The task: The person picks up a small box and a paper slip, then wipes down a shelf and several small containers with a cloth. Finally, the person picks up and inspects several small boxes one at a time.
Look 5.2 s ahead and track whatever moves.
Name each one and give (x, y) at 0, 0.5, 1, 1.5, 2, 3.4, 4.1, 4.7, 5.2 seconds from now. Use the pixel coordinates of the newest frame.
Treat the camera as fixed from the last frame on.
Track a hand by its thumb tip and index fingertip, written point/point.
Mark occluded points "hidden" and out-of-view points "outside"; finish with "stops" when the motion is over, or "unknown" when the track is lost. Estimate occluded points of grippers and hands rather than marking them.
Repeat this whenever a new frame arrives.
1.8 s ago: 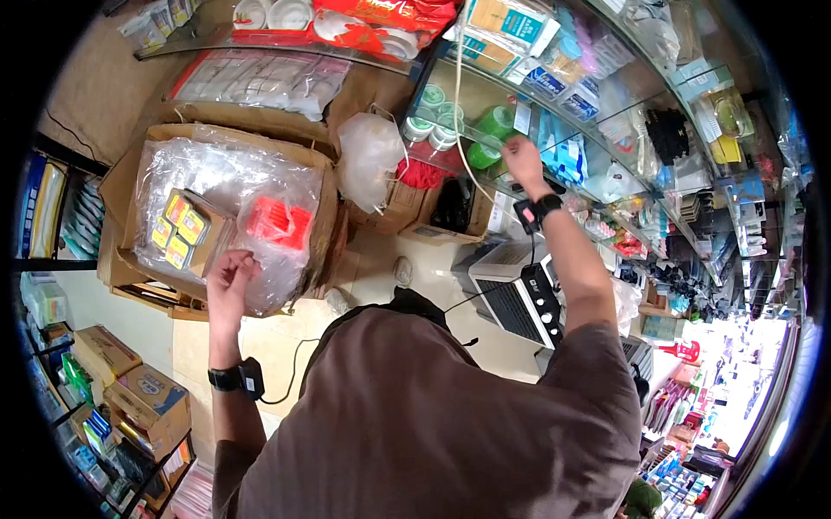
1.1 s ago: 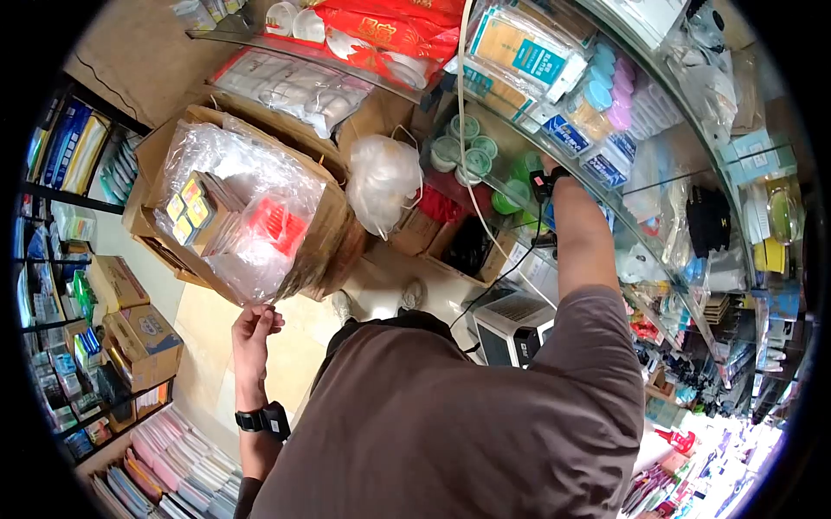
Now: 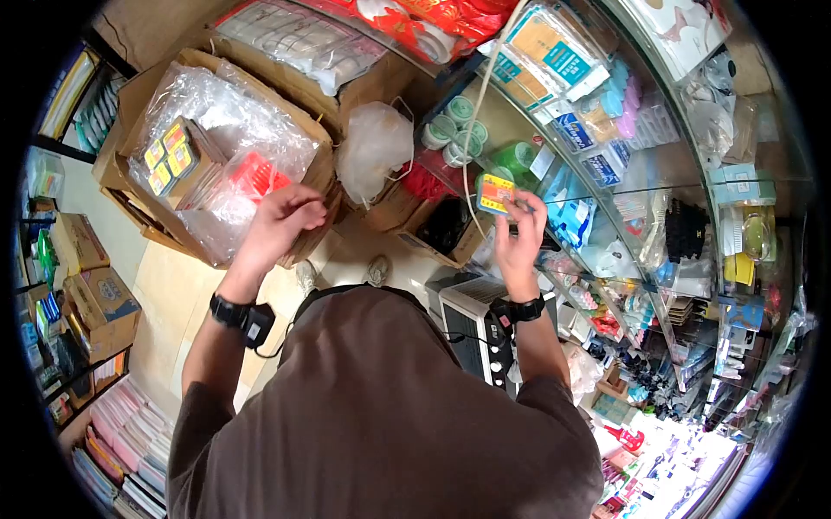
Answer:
small yellow box: (495, 195) (345, 218) (197, 161) hidden hidden (154, 154) stops
left hand: (317, 205)/(321, 200) (337, 248)/(337, 197) (203, 184)/(195, 151) (167, 145)/(162, 128) (177, 146)/(173, 128) (257, 253)/(262, 251) (270, 265)/(272, 264) (275, 284)/(276, 284) (277, 274)/(279, 275)
right hand: (501, 213)/(507, 202) (375, 231)/(363, 221) (316, 233)/(309, 212) (356, 253)/(355, 237) (374, 259)/(374, 247) (533, 154)/(536, 146) (533, 145)/(539, 142) (525, 137)/(531, 138) (526, 145)/(530, 148)

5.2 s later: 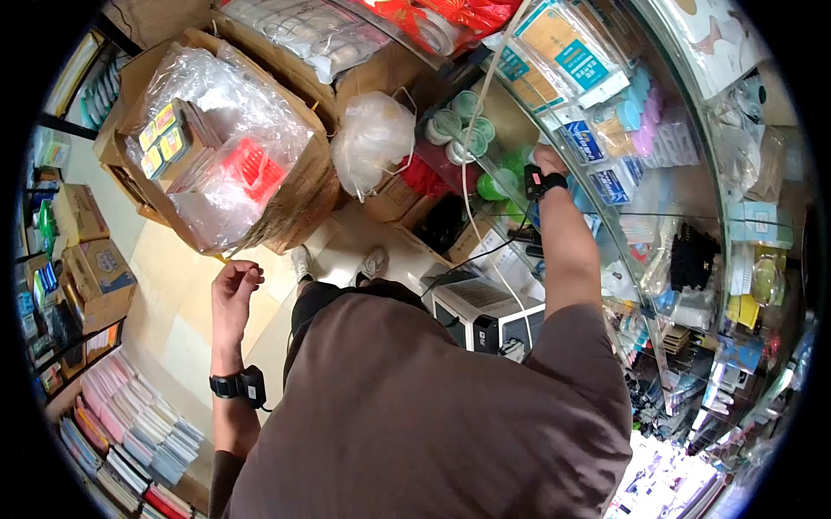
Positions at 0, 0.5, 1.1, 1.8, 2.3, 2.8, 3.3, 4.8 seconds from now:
white paper slip: hidden hidden hidden (366, 216) (235, 243) (189, 236) (154, 223) (176, 237)
left hand: (254, 270)/(256, 270) (249, 263)/(252, 263) (247, 258)/(251, 257) (268, 213)/(281, 203) (216, 235)/(219, 222) (175, 239)/(177, 235) (143, 236)/(145, 228) (159, 233)/(175, 228)
right hand: (534, 148)/(538, 152) (529, 155)/(537, 160) (531, 154)/(540, 157) (349, 217)/(355, 196) (230, 248)/(240, 231) (200, 212)/(197, 218) (204, 195)/(207, 205) (179, 213)/(182, 210)

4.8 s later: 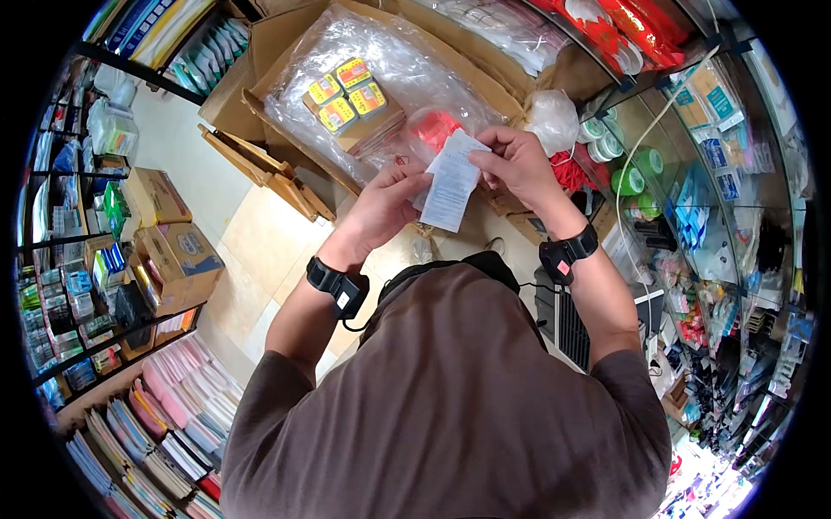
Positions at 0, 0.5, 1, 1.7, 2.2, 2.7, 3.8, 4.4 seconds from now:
white paper slip: (452, 182) (460, 180) (454, 171) (463, 169) (577, 155) (605, 164) (464, 161) (503, 153)
white paper slip with red label: hidden hidden hidden (440, 158) (448, 169) (455, 163) (436, 175) (442, 155)
left hand: (423, 175)/(442, 173) (447, 187)/(464, 179) (441, 183)/(455, 171) (430, 176)/(453, 172) (429, 177)/(449, 167) (434, 167)/(457, 163) (428, 165)/(448, 163) (422, 157)/(447, 155)
right hand: (470, 156)/(468, 154) (482, 150)/(477, 149) (475, 165)/(476, 169) (486, 160)/(484, 168) (564, 146)/(558, 161) (586, 157)/(585, 166) (475, 160)/(474, 164) (509, 146)/(499, 147)

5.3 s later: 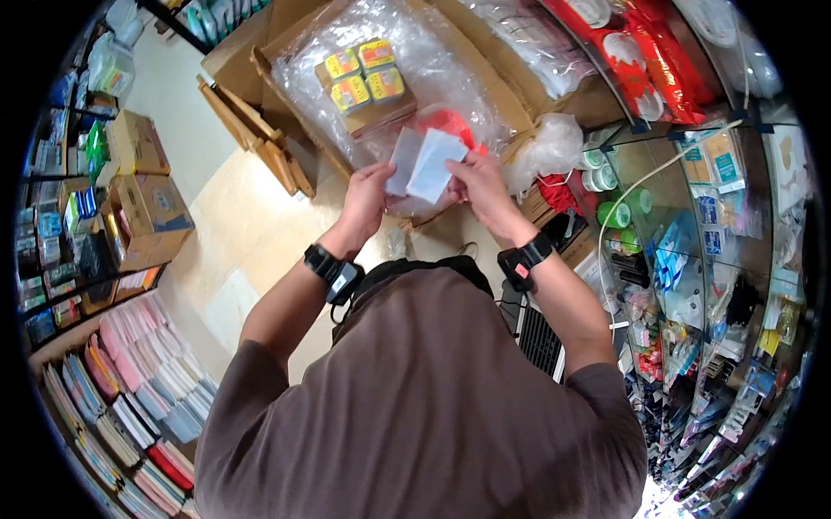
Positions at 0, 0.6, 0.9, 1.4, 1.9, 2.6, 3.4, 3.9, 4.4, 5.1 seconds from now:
white paper slip: (436, 165) (434, 182) (437, 186) (436, 194) (431, 199) hidden hidden hidden hidden (431, 175)
gray cloth: hidden hidden hidden hidden hidden hidden (606, 371) (606, 371) (616, 341) (603, 285)
left hand: (390, 166)/(402, 167) (416, 177)/(435, 181) (425, 186)/(439, 193) (424, 200)/(430, 206) (426, 202)/(431, 212) (393, 163)/(383, 159) (460, 167)/(460, 165) (521, 255)/(520, 255) (551, 274)/(550, 273) (593, 263)/(592, 253)
right hand: (449, 164)/(443, 166) (443, 172)/(448, 162) (443, 175)/(443, 172) (451, 181)/(450, 186) (456, 191)/(454, 197) (540, 243)/(535, 247) (585, 370)/(586, 372) (588, 375)/(597, 376) (621, 345)/(618, 336) (616, 279)/(597, 261)

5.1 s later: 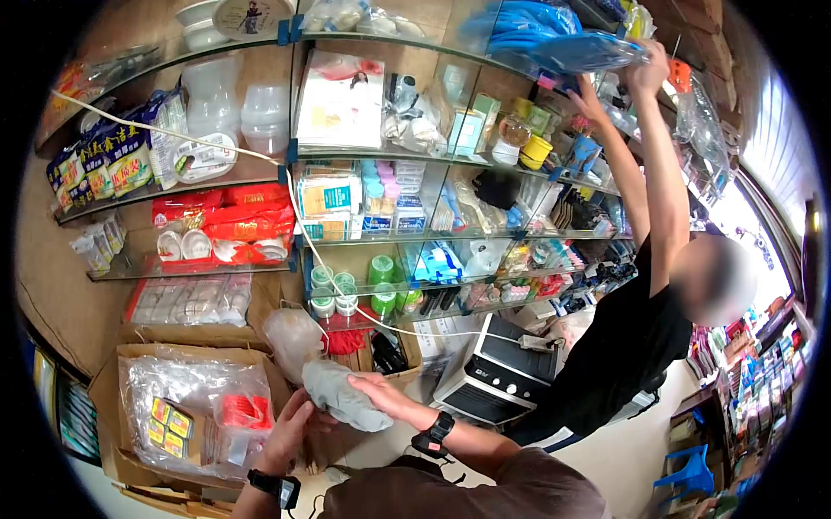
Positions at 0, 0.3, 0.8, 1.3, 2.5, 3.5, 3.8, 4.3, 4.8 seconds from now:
gray cloth: (345, 394) (324, 405) (312, 396) (348, 387) (414, 300) (422, 294) (402, 271) (360, 277) (330, 287)
white power cable: (335, 285) (335, 285) (335, 285) (335, 285) (367, 288) (362, 289) (333, 295) (317, 311) (315, 312)
left hand: (311, 404)/(318, 391) (300, 405)/(307, 393) (296, 390)/(303, 380) (316, 381)/(315, 374) (399, 306)/(387, 286) (409, 295)/(404, 293) (347, 297)/(325, 283) (323, 304)/(305, 292) (323, 304)/(306, 296)
right hand: (350, 379)/(337, 384) (332, 389)/(323, 394) (329, 416)/(330, 380) (371, 373)/(361, 370) (415, 286)/(408, 288) (413, 297)/(407, 300) (406, 285)/(402, 268) (371, 298)/(364, 279) (332, 291)/(324, 280)

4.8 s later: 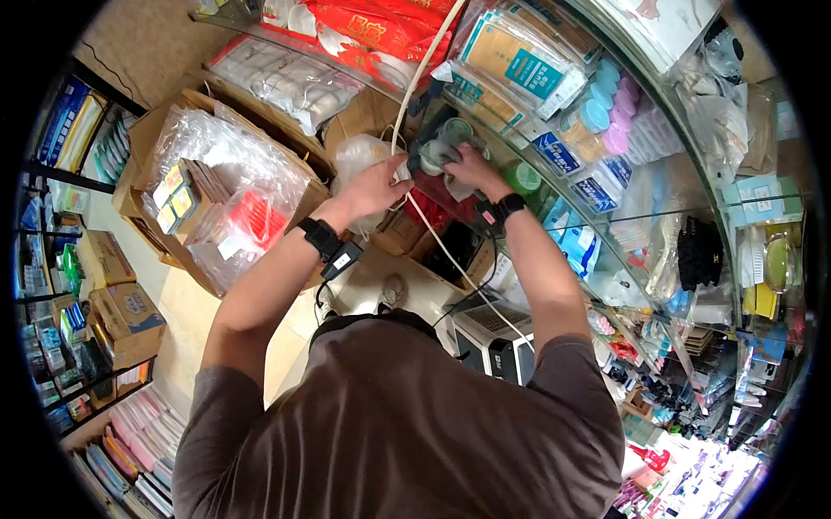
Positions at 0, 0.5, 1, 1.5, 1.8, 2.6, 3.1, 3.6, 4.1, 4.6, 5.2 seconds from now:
gray cloth: (445, 161) (444, 148) (503, 193) (510, 197) (502, 193) (451, 159) (445, 152) (442, 153) (448, 142) (454, 132) (448, 139)
left hand: (410, 184)/(403, 155) (412, 186)/(405, 156) (415, 186)/(409, 155) (413, 187)/(409, 156) (415, 186)/(411, 155) (413, 183)/(412, 156) (412, 182)/(414, 155) (412, 182)/(413, 155) (417, 179)/(417, 152) (418, 182)/(419, 155) (421, 180)/(422, 158)
right hand: (444, 168)/(448, 145) (456, 172)/(450, 156) (510, 212)/(508, 202) (512, 214)/(511, 203) (507, 210)/(503, 195) (459, 165)/(452, 149) (466, 168)/(442, 149) (455, 161)/(438, 141) (465, 121)/(463, 108) (461, 129)/(457, 117) (455, 144)/(450, 122)

